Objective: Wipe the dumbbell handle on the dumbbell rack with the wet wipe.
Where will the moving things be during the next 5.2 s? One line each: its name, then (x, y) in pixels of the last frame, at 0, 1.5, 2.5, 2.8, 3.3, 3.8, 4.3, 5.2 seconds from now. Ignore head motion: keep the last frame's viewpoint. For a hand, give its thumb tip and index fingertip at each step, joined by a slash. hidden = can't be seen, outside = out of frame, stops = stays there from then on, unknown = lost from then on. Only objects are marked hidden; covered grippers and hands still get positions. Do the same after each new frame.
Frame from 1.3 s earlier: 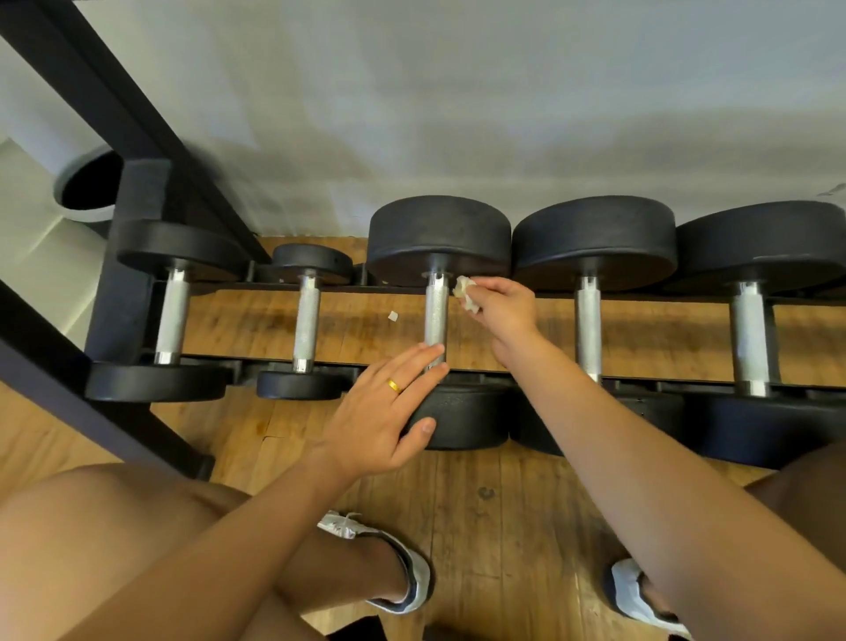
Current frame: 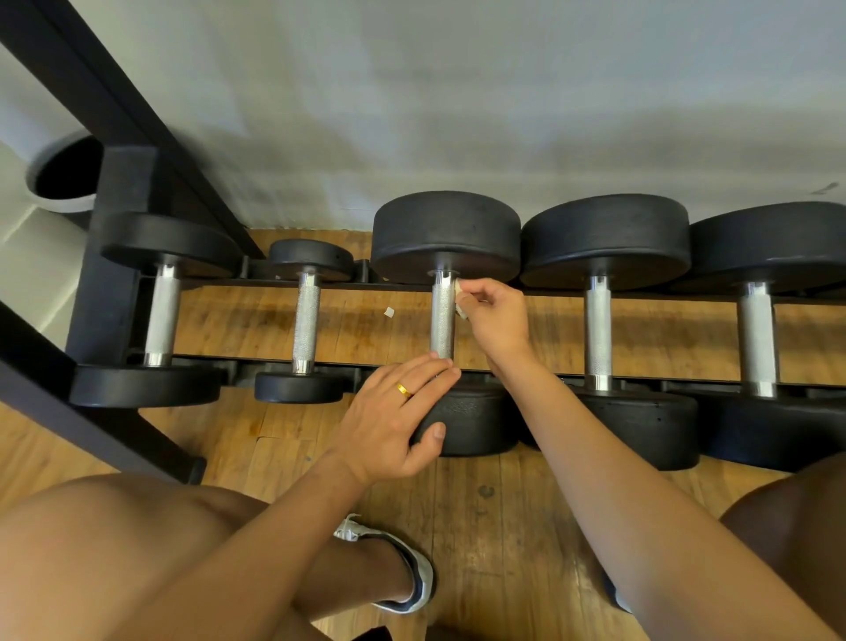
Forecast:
white wet wipe: (460, 304) (460, 347) (465, 331) (454, 285) (452, 289) (452, 318) (451, 340) (459, 311)
left hand: (441, 415)/(451, 368) (439, 416)/(452, 367) (439, 416)/(449, 369) (439, 416)/(451, 370) (439, 416)/(451, 369) (439, 416)/(451, 369) (440, 415)/(452, 368) (396, 385)/(409, 351)
right hand: (462, 293)/(455, 284) (455, 340)/(454, 328) (462, 329)/(459, 319) (456, 278)/(456, 275) (454, 286)/(453, 282) (451, 312)/(451, 312) (452, 335)/(451, 335) (456, 305)/(456, 298)

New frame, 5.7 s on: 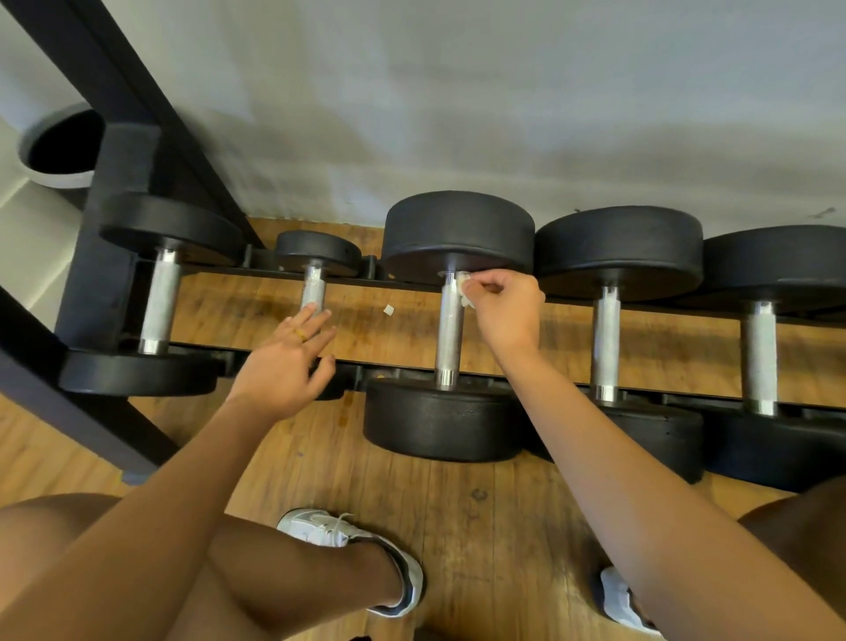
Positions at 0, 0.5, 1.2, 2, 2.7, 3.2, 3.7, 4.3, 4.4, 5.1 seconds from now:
white wet wipe: (464, 289) (456, 318) (458, 366) (459, 288) (441, 358) (451, 370) (429, 292) (429, 292) (428, 292) (422, 288)
left hand: (335, 351)/(332, 325) (347, 357)/(338, 319) (338, 354)/(340, 335) stops
right hand: (467, 280)/(467, 275) (461, 319)/(454, 320) (452, 364)/(452, 362) (462, 297)/(458, 296) (446, 362)/(444, 356) (455, 376)/(452, 370) (484, 324)/(440, 297) (469, 327)/(439, 303) (469, 326)/(440, 302) (446, 332)/(425, 291)

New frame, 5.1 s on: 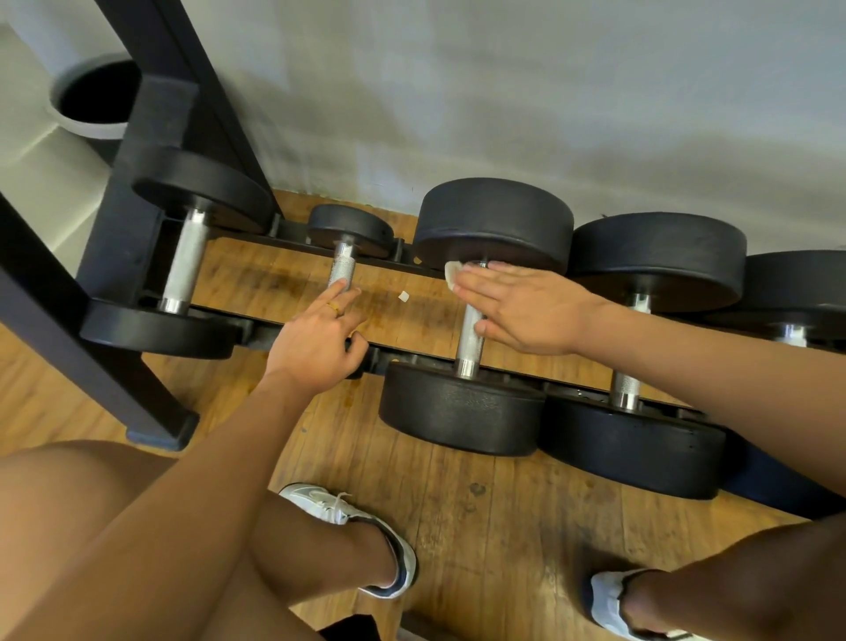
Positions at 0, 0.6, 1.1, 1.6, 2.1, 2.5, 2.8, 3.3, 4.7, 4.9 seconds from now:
white wet wipe: (453, 275) (451, 292) (464, 313) (457, 330) (321, 262) (325, 267) (322, 252) (329, 250) (329, 269) (324, 278)
left hand: (357, 332)/(362, 319) (359, 332)/(364, 318) (462, 314)/(463, 313) (446, 330)/(454, 320) (309, 258)/(318, 252) (320, 273)/(331, 268) (329, 258)/(325, 250) (331, 254)/(339, 252) (322, 267)/(327, 266) (317, 276)/(320, 278)
right hand: (474, 322)/(455, 279) (483, 335)/(461, 310) (494, 361)/(467, 339) (521, 301)/(496, 288) (455, 242)/(425, 219) stops

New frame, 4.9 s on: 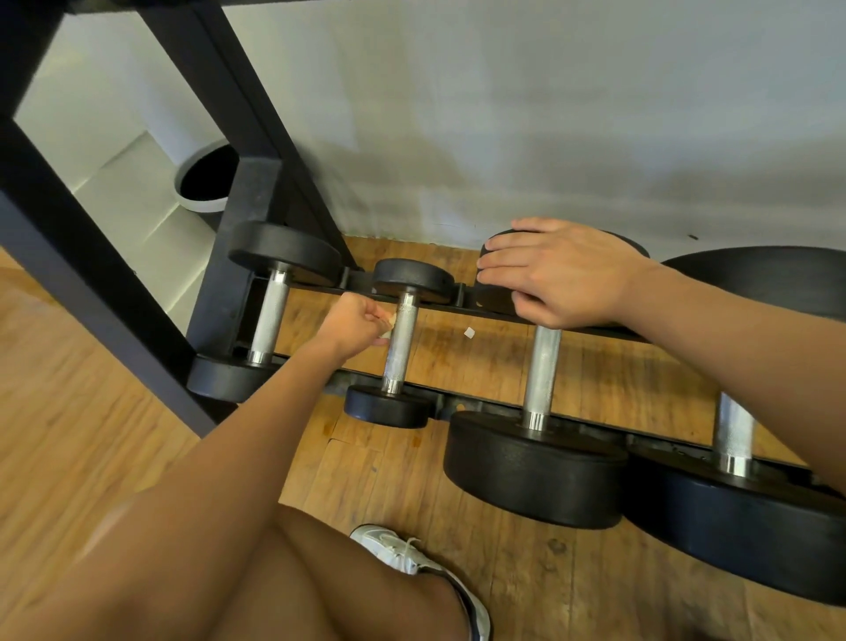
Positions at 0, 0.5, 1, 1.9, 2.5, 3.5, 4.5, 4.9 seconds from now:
white wet wipe: (389, 326) (381, 359) (376, 377) (402, 319) (389, 362) (409, 308) (403, 364) (408, 340)
left hand: (382, 324)/(385, 327) (376, 360)/(379, 360) (373, 371)/(378, 370) (396, 322)/(399, 318) (387, 366)/(387, 361) (406, 315)/(404, 311) (396, 359)/(398, 361) (396, 347)/(404, 327)

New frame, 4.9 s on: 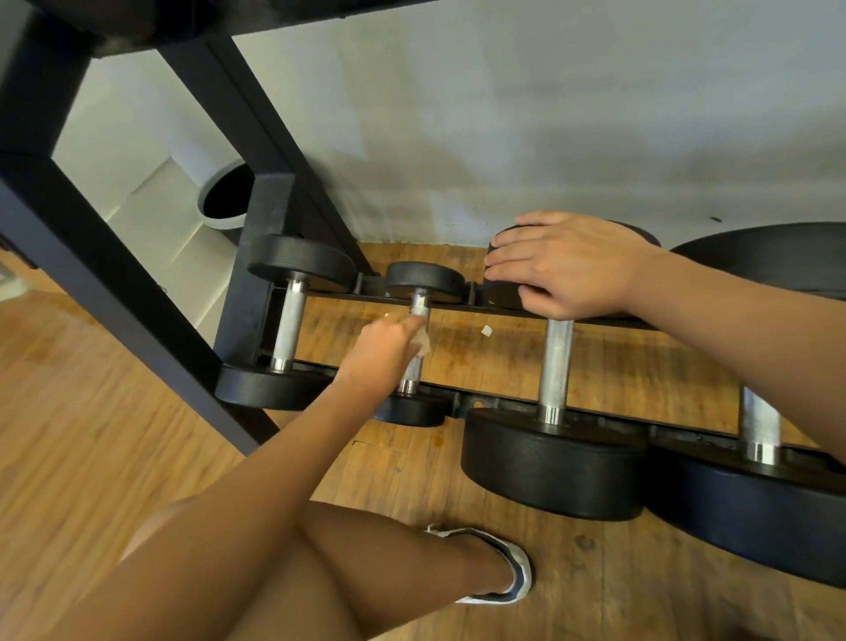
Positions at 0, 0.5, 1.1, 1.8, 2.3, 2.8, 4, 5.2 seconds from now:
white wet wipe: (422, 341) hidden hidden hidden hidden hidden (273, 289) (283, 289)
left hand: (410, 348)/(417, 328) (394, 333)/(434, 312) (413, 362)/(441, 341) (386, 374)/(430, 380) (399, 321)/(442, 313) (390, 377)/(428, 378) (269, 290)/(271, 281) (281, 296)/(283, 286)
right hand: (519, 284)/(491, 270) (523, 284)/(494, 270) (523, 284)/(493, 269) (522, 284)/(494, 269) (521, 284)/(493, 268) (522, 284)/(494, 270) (393, 323)/(382, 286) (386, 314)/(383, 274)

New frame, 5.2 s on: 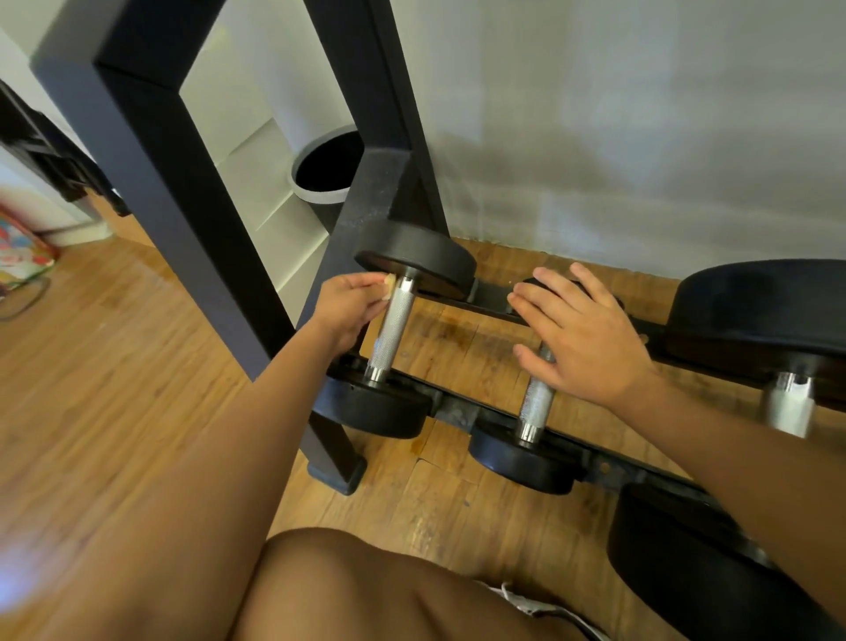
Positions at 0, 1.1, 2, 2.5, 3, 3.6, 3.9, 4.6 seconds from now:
white wet wipe: (389, 286) (373, 337) (394, 290) (400, 294) (390, 327) (379, 367) (379, 311) (394, 330)
left hand: (385, 292)/(390, 282) (366, 343)/(375, 338) (390, 292)/(396, 283) (395, 296)/(399, 292) (385, 328)/(388, 327) (374, 364)/(377, 362) (379, 312)/(383, 300) (388, 333)/(390, 329)

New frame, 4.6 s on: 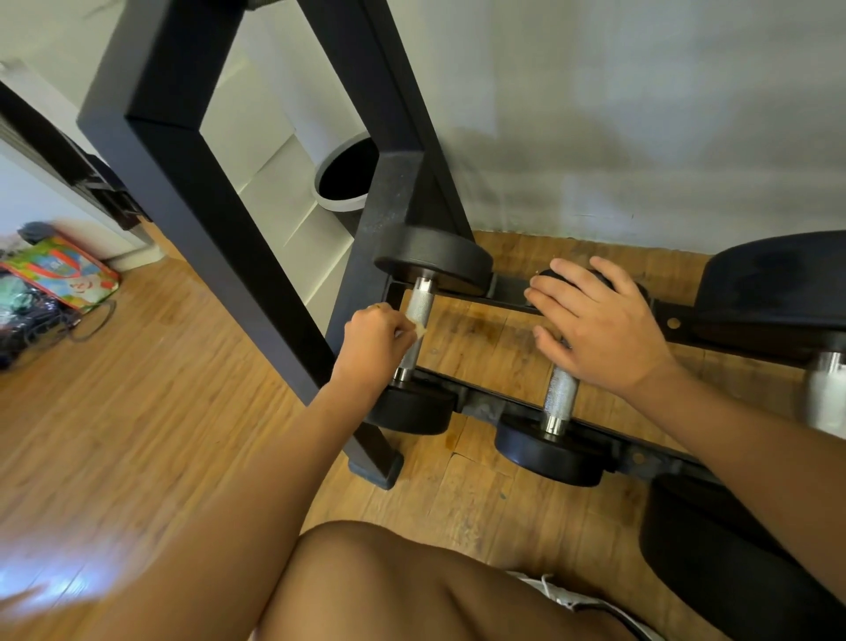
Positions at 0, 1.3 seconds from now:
left hand: (411, 333)/(413, 329) (389, 329)/(429, 316)

